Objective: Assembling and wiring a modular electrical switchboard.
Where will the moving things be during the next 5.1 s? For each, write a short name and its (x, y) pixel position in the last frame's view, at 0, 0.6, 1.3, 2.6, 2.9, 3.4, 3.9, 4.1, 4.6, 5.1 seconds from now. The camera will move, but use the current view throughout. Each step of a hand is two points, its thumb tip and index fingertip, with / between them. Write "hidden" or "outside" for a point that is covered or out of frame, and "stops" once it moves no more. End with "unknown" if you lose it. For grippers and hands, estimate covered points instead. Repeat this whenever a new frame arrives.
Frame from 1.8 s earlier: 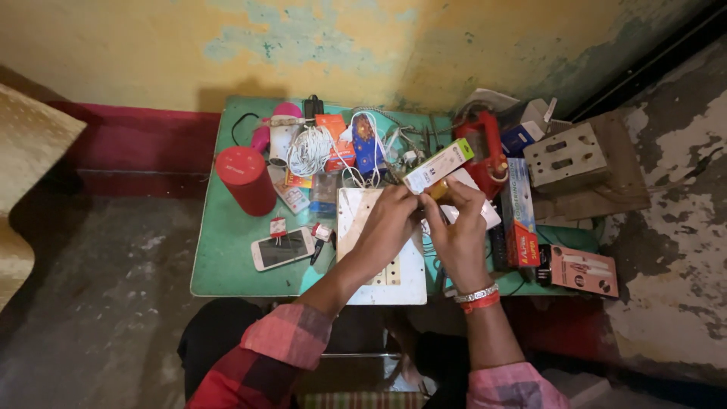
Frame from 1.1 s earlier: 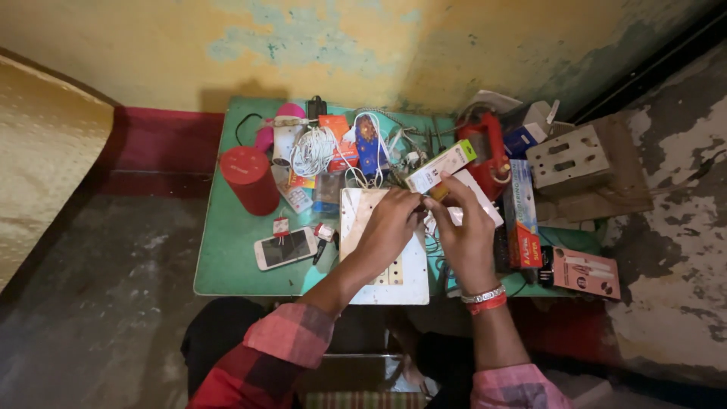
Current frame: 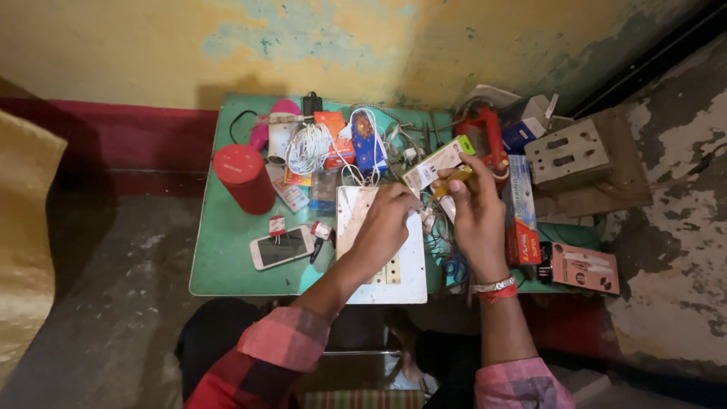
yellow tester screwdriver: (445, 185) (441, 183) (436, 189) (435, 191) (426, 195) (430, 188) (424, 191) (425, 188) (439, 186) (434, 190)
left hand: (402, 218)/(418, 208) (405, 216)/(420, 207) (418, 217)/(428, 200) (420, 215)/(424, 202) (419, 212)/(420, 205) (419, 216)/(428, 196) (419, 213)/(426, 202) (418, 213)/(421, 204) (419, 215)/(426, 205) (418, 213)/(429, 200)
right hand: (453, 182)/(461, 155) (436, 186)/(452, 158) (421, 196)/(440, 172) (419, 193)/(439, 178) (431, 202)/(428, 166) (420, 188)/(442, 172) (432, 203)/(427, 169) (418, 197)/(425, 170) (435, 190)/(447, 165) (419, 195)/(437, 180)

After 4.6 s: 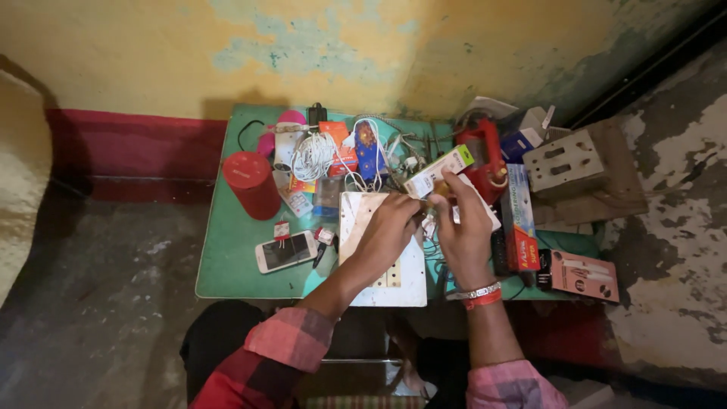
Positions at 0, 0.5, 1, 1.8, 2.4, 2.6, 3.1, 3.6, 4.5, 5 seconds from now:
yellow tester screwdriver: (438, 192) (433, 196) (437, 196) (431, 195) (429, 190) (431, 190) (430, 192) (419, 186) (428, 186) (432, 186)
left hand: (419, 221)/(426, 211) (418, 219)/(429, 206) (425, 213)/(417, 197) (420, 214)/(426, 196) (415, 212)/(424, 201) stops
right hand: (435, 197)/(446, 172) (419, 201)/(437, 187) (422, 194)/(448, 189) (420, 199)/(440, 186) (425, 198)/(432, 176) (420, 196)/(442, 180) (428, 193)/(430, 171) (417, 192)/(423, 172) (418, 188)/(437, 186) (428, 193)/(435, 167)

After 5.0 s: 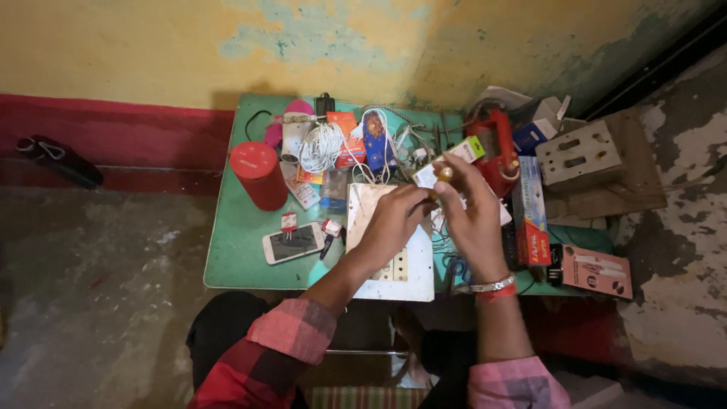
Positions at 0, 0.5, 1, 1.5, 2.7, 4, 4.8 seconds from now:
right hand: (439, 184)/(446, 156) (434, 189)/(441, 163) (428, 187)/(450, 183) (433, 189)/(446, 159) (422, 185)/(451, 175) (434, 190)/(437, 164) (437, 193)/(447, 166)

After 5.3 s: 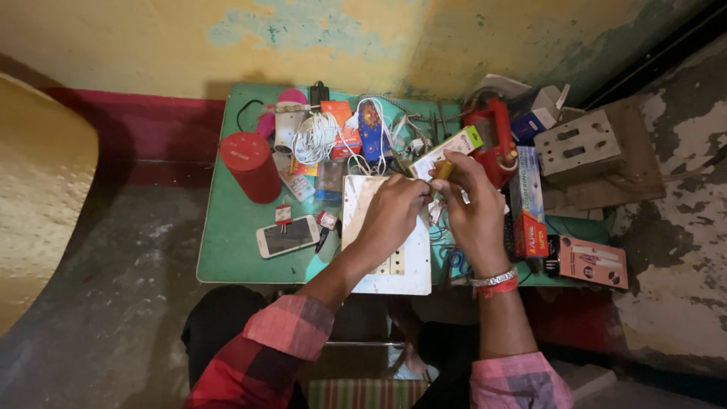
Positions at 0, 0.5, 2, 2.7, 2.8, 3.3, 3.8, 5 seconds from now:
yellow tester screwdriver: (441, 173) (439, 173) (440, 180) (445, 182) (445, 180) (443, 184) (438, 181) (477, 168)
left hand: (421, 200)/(426, 196) (417, 201)/(423, 198) (425, 201)/(427, 194) (428, 202)/(428, 195) (429, 202)/(428, 197) (425, 205)/(428, 195) (425, 204)/(430, 193) (368, 200)/(369, 191)
right hand: (436, 185)/(448, 152) (436, 183)/(445, 155) (424, 190)/(449, 159) (426, 190)/(452, 183) (427, 192)/(448, 180) (422, 192)/(441, 177) (427, 188)/(446, 177) (473, 168)/(474, 162)

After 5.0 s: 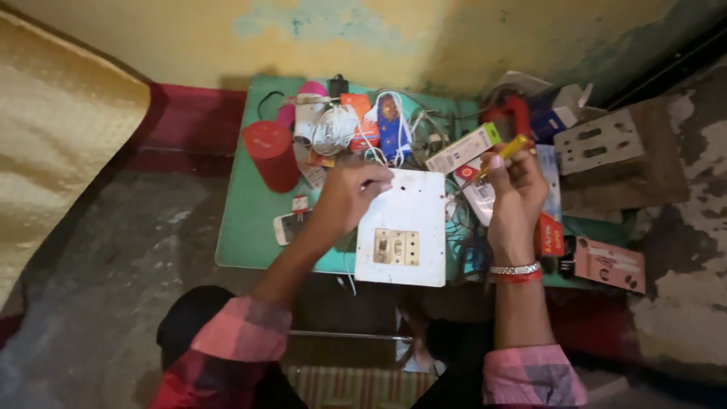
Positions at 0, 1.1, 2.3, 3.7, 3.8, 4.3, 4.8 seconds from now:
yellow tester screwdriver: (498, 159) (502, 160) (446, 209) (439, 206) stops
white switchboard box: (401, 226) (401, 226) (396, 216) (386, 217) stops
left hand: (387, 187)/(388, 179) (332, 236)/(330, 228) (362, 215)/(355, 193) (354, 212)/(348, 197) (364, 217)/(362, 194) (408, 247)/(408, 236) (409, 249)/(410, 239)
right hand: (494, 159)/(495, 152) (500, 157)/(502, 150) (440, 219)/(437, 221) (419, 208)/(415, 213) (419, 205)/(414, 212) (419, 203)/(418, 214) (420, 204)/(420, 215)

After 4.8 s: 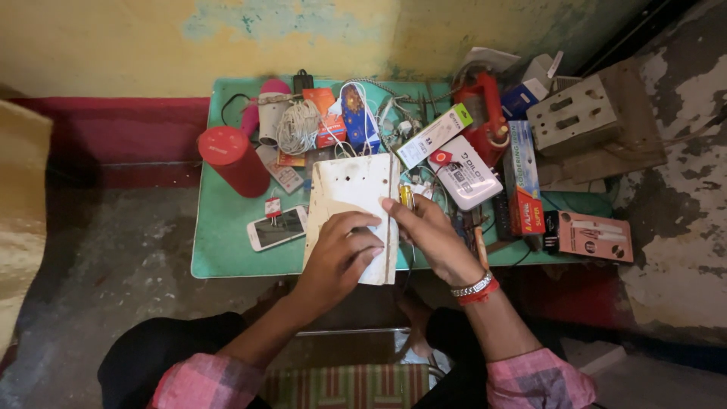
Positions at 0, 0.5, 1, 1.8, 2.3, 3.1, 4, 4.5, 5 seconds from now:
yellow tester screwdriver: (407, 202) (407, 203) (408, 205) (409, 206) (408, 207) (414, 204) (425, 191) (460, 189) (448, 203)
left hand: (377, 252)/(376, 243) (381, 275)/(383, 247) (378, 296)/(383, 245) (376, 294)/(377, 244) (375, 292)/(376, 242) (391, 290)/(396, 251) (392, 276)/(407, 238) (400, 280)/(408, 237) (399, 280)/(407, 236)
right hand: (386, 205)/(389, 215) (388, 204)/(387, 214) (388, 205)/(383, 209) (385, 206)/(387, 213) (383, 207)/(385, 216) (393, 204)/(392, 212) (415, 194)/(422, 204) (467, 178)/(469, 177) (449, 203)/(453, 180)

